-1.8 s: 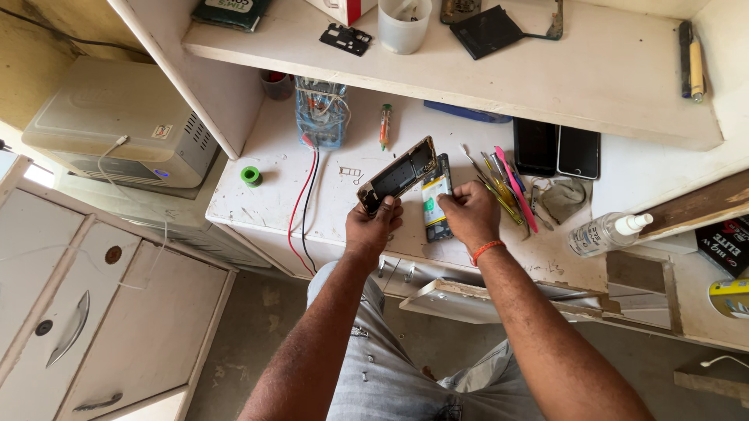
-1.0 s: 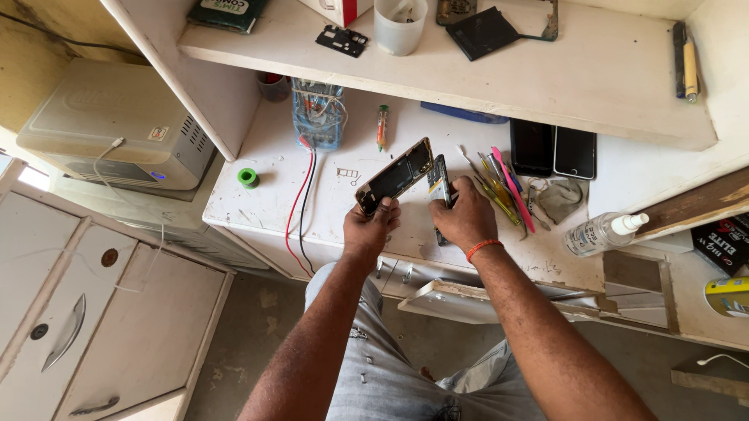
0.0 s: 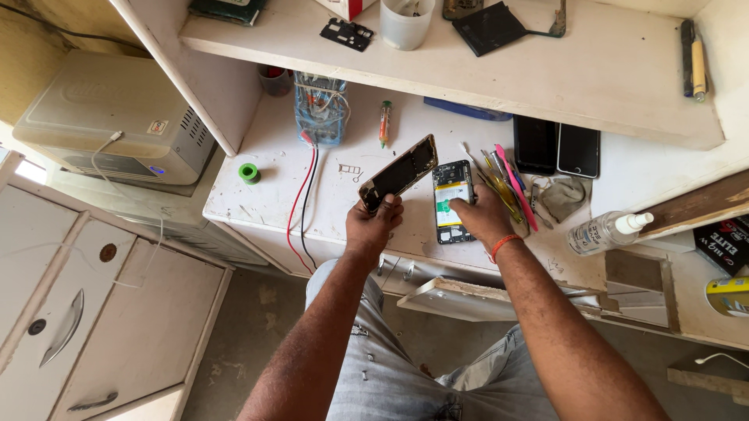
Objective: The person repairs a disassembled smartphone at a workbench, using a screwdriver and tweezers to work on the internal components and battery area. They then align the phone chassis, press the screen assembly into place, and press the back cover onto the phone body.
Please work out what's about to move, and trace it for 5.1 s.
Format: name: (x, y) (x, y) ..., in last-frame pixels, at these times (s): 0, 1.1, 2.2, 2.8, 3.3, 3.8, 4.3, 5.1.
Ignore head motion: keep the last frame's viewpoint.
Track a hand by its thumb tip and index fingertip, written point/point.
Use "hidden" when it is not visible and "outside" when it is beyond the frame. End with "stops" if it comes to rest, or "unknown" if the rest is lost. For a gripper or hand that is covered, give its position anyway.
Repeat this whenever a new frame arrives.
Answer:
rose-gold phone back cover: (399, 173) (397, 171) (414, 178) (423, 186) (427, 188) (429, 187) (427, 190) (413, 197)
smartphone body with black screen: (454, 202) (448, 206) (439, 202) (437, 198) (441, 197) (444, 196) (443, 196) (428, 199)
left hand: (391, 196)/(395, 199) (391, 196)/(394, 199) (405, 203)/(407, 206) (406, 216)/(408, 196) (406, 224)/(410, 196) (408, 224)/(414, 197) (405, 202)/(414, 204) (403, 208)/(410, 197)
right hand: (452, 203)/(460, 201) (446, 212)/(449, 200) (433, 204)/(441, 193) (444, 189)/(441, 191) (445, 188)/(438, 190) (446, 189)/(437, 189) (439, 194)/(430, 189) (424, 204)/(421, 187)

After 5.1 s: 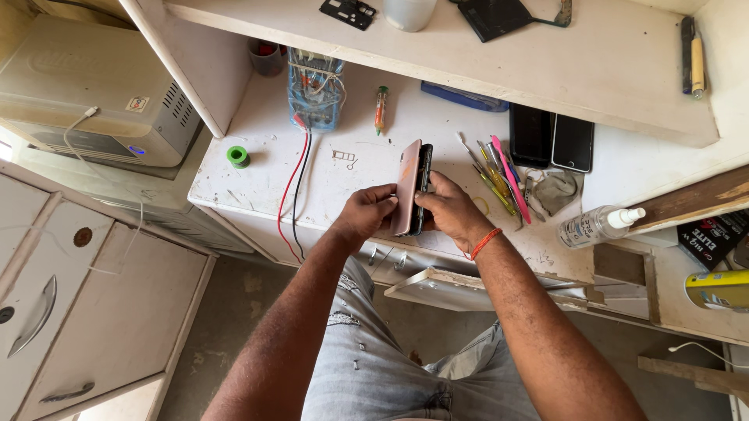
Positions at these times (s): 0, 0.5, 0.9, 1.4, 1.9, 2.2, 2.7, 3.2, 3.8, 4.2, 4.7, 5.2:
smartphone body with black screen: (421, 189) (420, 190) (423, 187) (410, 186) (400, 186) (399, 188) (400, 194) (408, 199) (404, 199) (404, 200) (411, 189) (411, 176)
left hand: (395, 198)/(403, 187) (398, 192)/(405, 191) (404, 189)/(407, 188) (396, 186)/(405, 177) (389, 181)/(405, 176) (382, 166)/(415, 193) (396, 205)/(407, 203) (402, 215)/(412, 214) (392, 214)/(405, 213) (393, 218)/(408, 213) (397, 208)/(401, 197) (381, 187)/(383, 183)
right hand: (417, 195)/(414, 177) (415, 197)/(406, 179) (417, 196)/(409, 179) (403, 194)/(410, 171) (387, 196)/(416, 158) (383, 201)/(424, 151) (412, 195)/(417, 152) (433, 164)/(419, 156) (435, 171)/(426, 152) (432, 181)/(431, 169) (447, 174)/(447, 164) (449, 178)/(449, 170)

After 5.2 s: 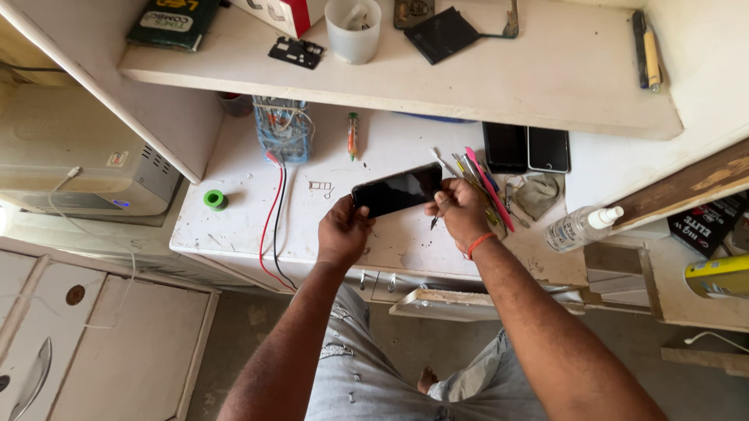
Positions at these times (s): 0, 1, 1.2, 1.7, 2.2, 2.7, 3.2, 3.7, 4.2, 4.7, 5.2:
smartphone body with black screen: (398, 191) (401, 199) (403, 203) (406, 206) (406, 208) (399, 211) (395, 213) (401, 210) (406, 208) (401, 195) (417, 192)
left hand: (368, 204)/(370, 200) (360, 195)/(367, 191) (364, 201)/(366, 196) (367, 205)/(368, 198) (370, 204)/(370, 198) (371, 208)/(370, 200) (372, 210)/(371, 201) (375, 210)/(373, 202) (368, 204)/(367, 199) (358, 191)/(369, 193) (410, 217)/(391, 214)
right hand: (435, 188)/(435, 181) (446, 178)/(434, 173) (440, 184)/(437, 180) (424, 195)/(424, 181) (420, 201)/(416, 192) (401, 204)/(396, 199) (397, 203)/(388, 202) (394, 204)/(382, 200) (447, 191)/(441, 186) (435, 198)/(436, 199) (441, 190)/(439, 194)

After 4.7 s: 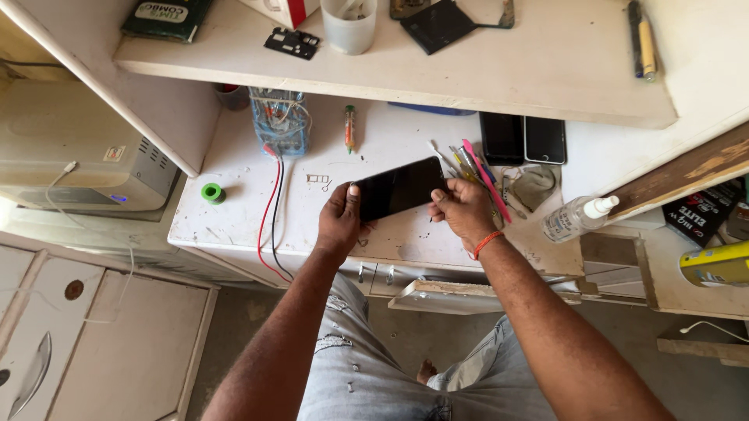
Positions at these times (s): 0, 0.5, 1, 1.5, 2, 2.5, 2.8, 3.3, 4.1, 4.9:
smartphone body with black screen: (398, 189) (414, 186) (393, 202) (401, 215) (406, 216) (410, 216) (410, 214) (411, 207) (388, 191) (406, 192)
left hand: (356, 186)/(366, 188) (407, 211)/(388, 209) (390, 205)/(393, 198) (397, 217)/(389, 210) (391, 215)/(385, 209) (375, 207)/(380, 199) (376, 204)/(379, 194) (379, 205)/(380, 197) (383, 205)/(384, 203) (393, 226)/(376, 181)
right hand: (432, 192)/(433, 193) (438, 184)/(437, 188) (408, 198)/(410, 185) (423, 213)/(417, 204) (434, 210)/(431, 205) (443, 216)/(448, 201) (446, 217)/(453, 210) (444, 213)/(454, 204) (406, 222)/(413, 201) (407, 227)/(427, 185)

